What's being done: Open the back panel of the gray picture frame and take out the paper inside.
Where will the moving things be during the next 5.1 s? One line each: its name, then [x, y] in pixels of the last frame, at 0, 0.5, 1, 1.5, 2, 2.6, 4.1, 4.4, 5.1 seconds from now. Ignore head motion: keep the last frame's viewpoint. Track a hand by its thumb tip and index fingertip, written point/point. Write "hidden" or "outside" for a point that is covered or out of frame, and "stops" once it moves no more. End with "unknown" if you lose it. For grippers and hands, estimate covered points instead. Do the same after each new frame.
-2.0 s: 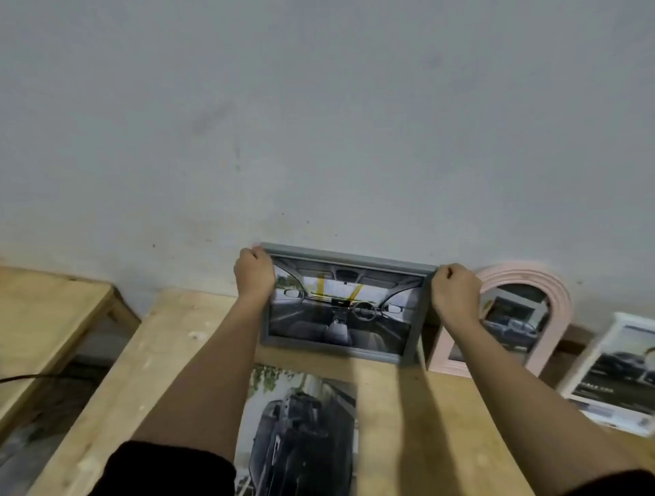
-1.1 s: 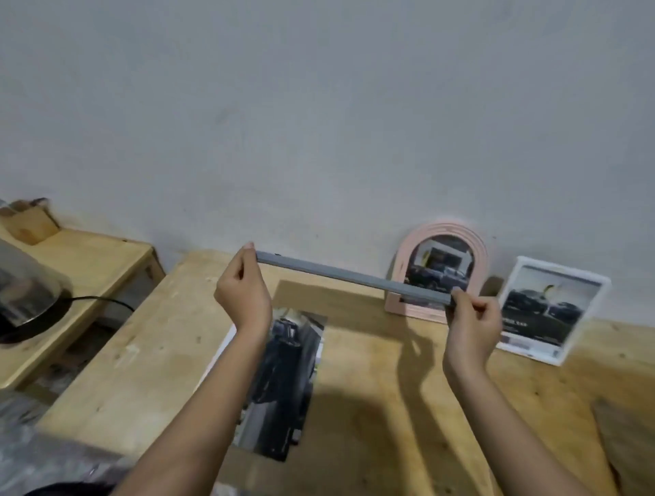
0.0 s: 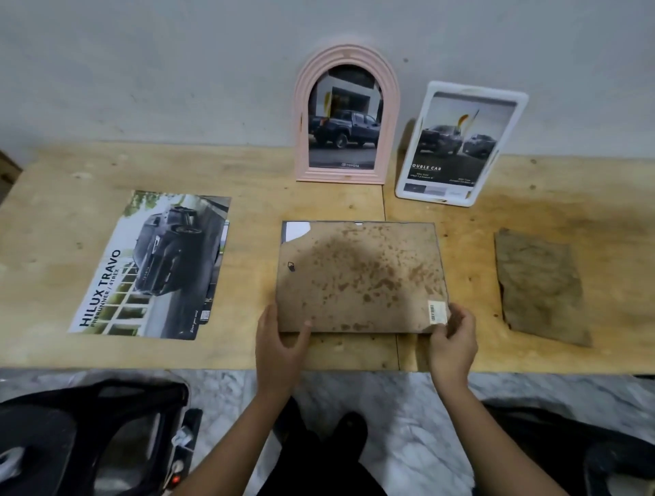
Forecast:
stained brown back panel: [362, 277] [358, 271] [357, 272] [357, 272] [356, 268] [358, 257] [554, 308] [614, 306] [588, 289]
left hand: [311, 319]/[278, 299] [318, 328]/[272, 281] [319, 326]/[272, 281] [320, 325]/[270, 278] [316, 320]/[274, 282] [312, 317]/[274, 288] [317, 323]/[288, 290] stops
right hand: [443, 324]/[452, 304] [293, 250]/[292, 235] [282, 242]/[293, 248] [281, 230]/[294, 240] [282, 217]/[296, 229] [272, 215]/[282, 225] [595, 407]/[596, 390] [634, 372]/[631, 369] [521, 316]/[542, 318]

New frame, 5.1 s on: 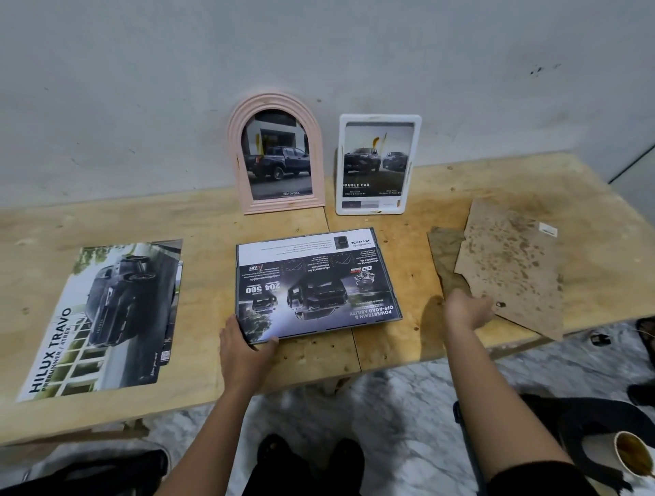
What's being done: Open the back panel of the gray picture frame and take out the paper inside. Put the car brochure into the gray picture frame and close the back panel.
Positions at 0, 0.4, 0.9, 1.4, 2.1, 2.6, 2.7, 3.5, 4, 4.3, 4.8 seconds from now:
dark purple car advert sheet: [316, 284] [313, 284] [313, 282] [339, 275] [332, 227] [125, 286] [78, 308] outside [5, 353] outside outside
Hilux Travo car brochure: [105, 317] [105, 317] [105, 317] [105, 317] [105, 317] [105, 317] [105, 317] [105, 317] [105, 317] [105, 325] [118, 321]
left hand: [275, 339]/[244, 318] [277, 341]/[242, 317] [278, 339]/[240, 318] [278, 335]/[237, 315] [231, 283]/[247, 295] [3, 330]/[14, 318] outside outside outside outside [63, 321]/[60, 316]
right hand: [457, 297]/[476, 297] [355, 300]/[380, 284] [367, 291]/[386, 285] [409, 274]/[407, 271] [417, 217]/[419, 214] [186, 258]/[185, 235] [133, 281]/[130, 253] outside outside [52, 280]/[50, 264] [153, 300]/[169, 289]

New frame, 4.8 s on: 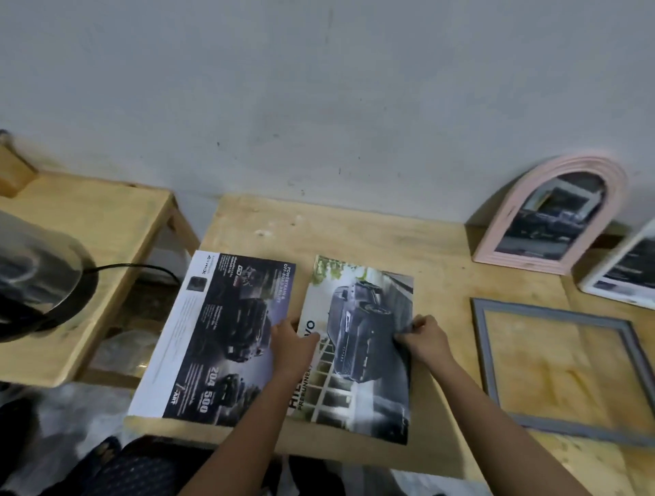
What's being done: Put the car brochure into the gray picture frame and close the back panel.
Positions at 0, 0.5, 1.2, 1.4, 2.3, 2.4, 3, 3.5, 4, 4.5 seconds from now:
Hilux Travo car brochure: [353, 346] [368, 323] outside [643, 389] [572, 376] [572, 375] [590, 378] [597, 381] stops
left hand: [320, 336]/[308, 326] [332, 308]/[336, 305] outside [635, 428]/outside [564, 406]/[548, 364] [561, 405]/[546, 363] [609, 382]/[595, 360] outside outside outside
right hand: [396, 337]/[412, 330] [424, 323]/[433, 325] outside outside [610, 402]/[614, 368] [611, 401]/[617, 368] outside outside outside outside

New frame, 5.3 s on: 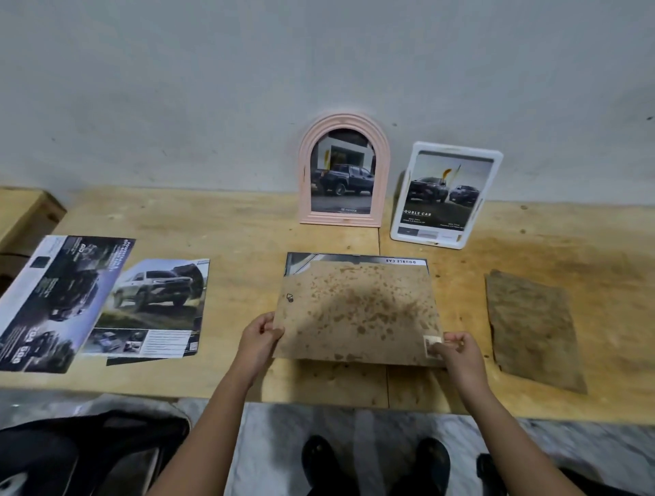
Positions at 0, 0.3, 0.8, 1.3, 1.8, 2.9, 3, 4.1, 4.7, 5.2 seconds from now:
left hand: [280, 331]/[285, 318] [287, 324]/[287, 313] [276, 329]/[274, 322] [290, 327]/[281, 313] [330, 340]/[303, 295] [306, 333]/[283, 296] [306, 334]/[283, 298] [397, 342]/[363, 287] [398, 351]/[366, 288] [398, 350]/[366, 289]
right hand: [431, 344]/[442, 339] [425, 343]/[433, 331] [420, 346]/[441, 324] [411, 342]/[429, 316] [361, 340]/[407, 304] [307, 340]/[342, 295] [307, 340]/[342, 296] [415, 333]/[438, 319] [409, 350]/[437, 323] [415, 338]/[440, 323]

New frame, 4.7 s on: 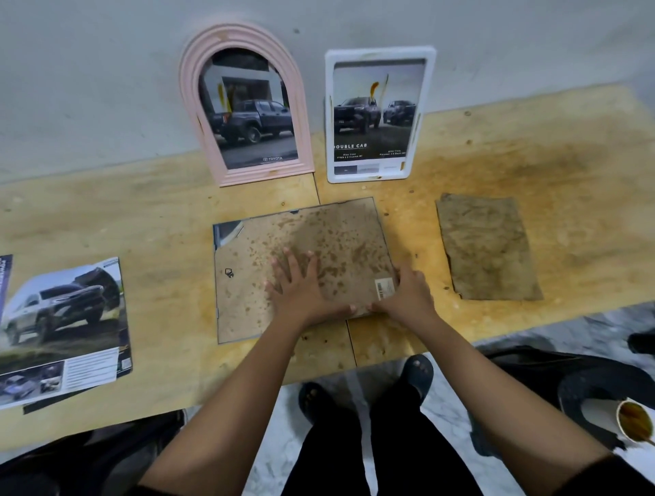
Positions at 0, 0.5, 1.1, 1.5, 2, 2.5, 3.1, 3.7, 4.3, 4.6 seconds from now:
gray picture frame: [303, 269] [303, 269] [303, 269] [303, 269] [303, 269] [303, 269] [307, 266] [301, 241] [328, 270] [331, 275]
stained brown back panel: [303, 269] [302, 270] [303, 271] [304, 269] [304, 271] [305, 267] [307, 265] [300, 242] hidden hidden
left hand: [356, 309]/[310, 248] [356, 307]/[311, 249] [357, 309]/[310, 249] [358, 306]/[311, 249] [355, 308]/[312, 250] [321, 300]/[299, 240] [255, 275]/[233, 254] [195, 265]/[196, 261] [240, 313]/[252, 299] [235, 317]/[256, 312]
right hand: [367, 304]/[392, 267] [372, 290]/[396, 266] [364, 299]/[392, 273] [366, 299]/[395, 275] [366, 299]/[396, 273] [353, 277]/[341, 218] [356, 249]/[377, 216] [382, 220]/[397, 203] [431, 277]/[425, 270] [477, 254]/[484, 242]

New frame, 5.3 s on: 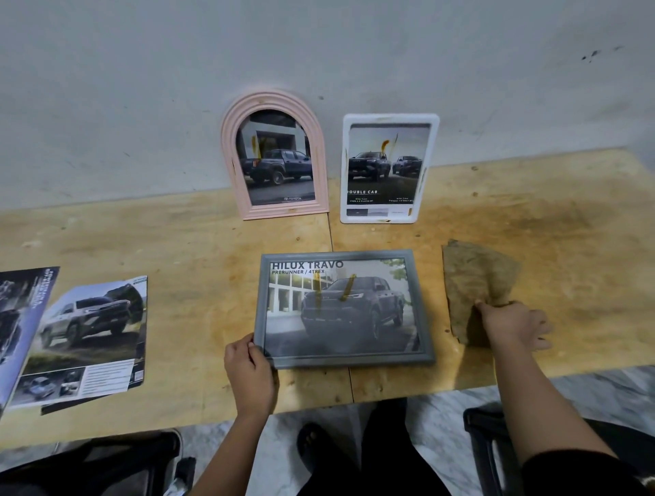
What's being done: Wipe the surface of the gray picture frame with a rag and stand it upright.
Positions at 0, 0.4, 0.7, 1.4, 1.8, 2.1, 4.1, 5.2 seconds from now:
olive-brown rag: [480, 289] [435, 283] [369, 268] [338, 291] [316, 157] [323, 242] [325, 283] [260, 302]
left hand: [250, 343]/[254, 332] [263, 335]/[262, 319] [317, 245]/[352, 264] [321, 287]/[320, 265] [293, 204]/[285, 207] [268, 220]/[286, 196] [238, 348]/[240, 343] [257, 361]/[256, 361]
right hand: [479, 301]/[501, 318] [423, 267]/[448, 257] [362, 249]/[371, 235] [360, 255]/[353, 265] [365, 204]/[381, 155] [359, 216]/[357, 209] [310, 261]/[301, 260] [279, 321]/[253, 314]

